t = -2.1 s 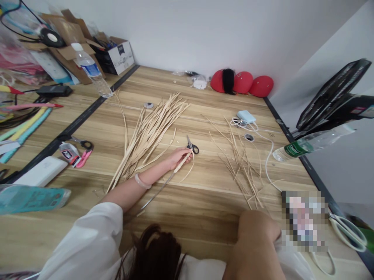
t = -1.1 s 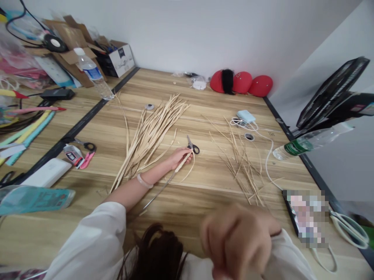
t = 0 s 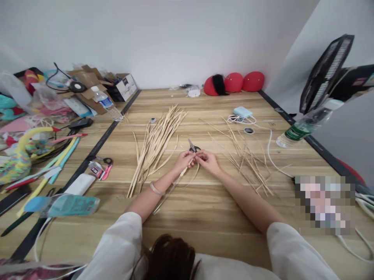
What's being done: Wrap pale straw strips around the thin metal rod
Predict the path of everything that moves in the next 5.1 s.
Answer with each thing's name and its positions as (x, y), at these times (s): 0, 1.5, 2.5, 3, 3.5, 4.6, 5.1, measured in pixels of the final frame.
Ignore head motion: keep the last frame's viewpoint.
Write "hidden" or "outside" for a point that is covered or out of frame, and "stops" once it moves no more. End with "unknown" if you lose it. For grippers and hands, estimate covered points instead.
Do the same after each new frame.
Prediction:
pale straw strip: (198, 167) (203, 172) (207, 175) (207, 176) (209, 176) (203, 174) (203, 174)

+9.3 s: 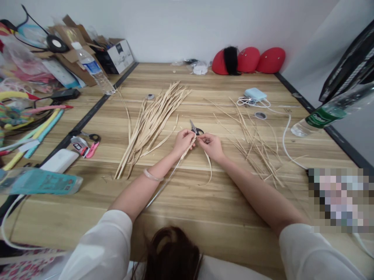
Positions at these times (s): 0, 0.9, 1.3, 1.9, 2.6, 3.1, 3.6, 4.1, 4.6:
pale straw strip: (209, 161) (210, 161) (210, 161) (201, 160) stops

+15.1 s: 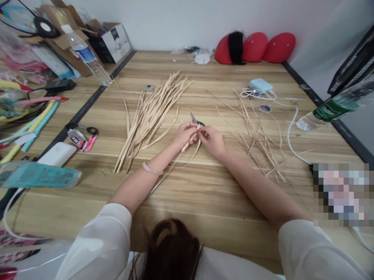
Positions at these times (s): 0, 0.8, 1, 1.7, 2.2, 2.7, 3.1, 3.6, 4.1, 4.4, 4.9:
pale straw strip: (197, 149) (196, 148) (196, 148) (197, 149) (199, 150) (201, 151) (207, 155) (207, 155) (211, 155) stops

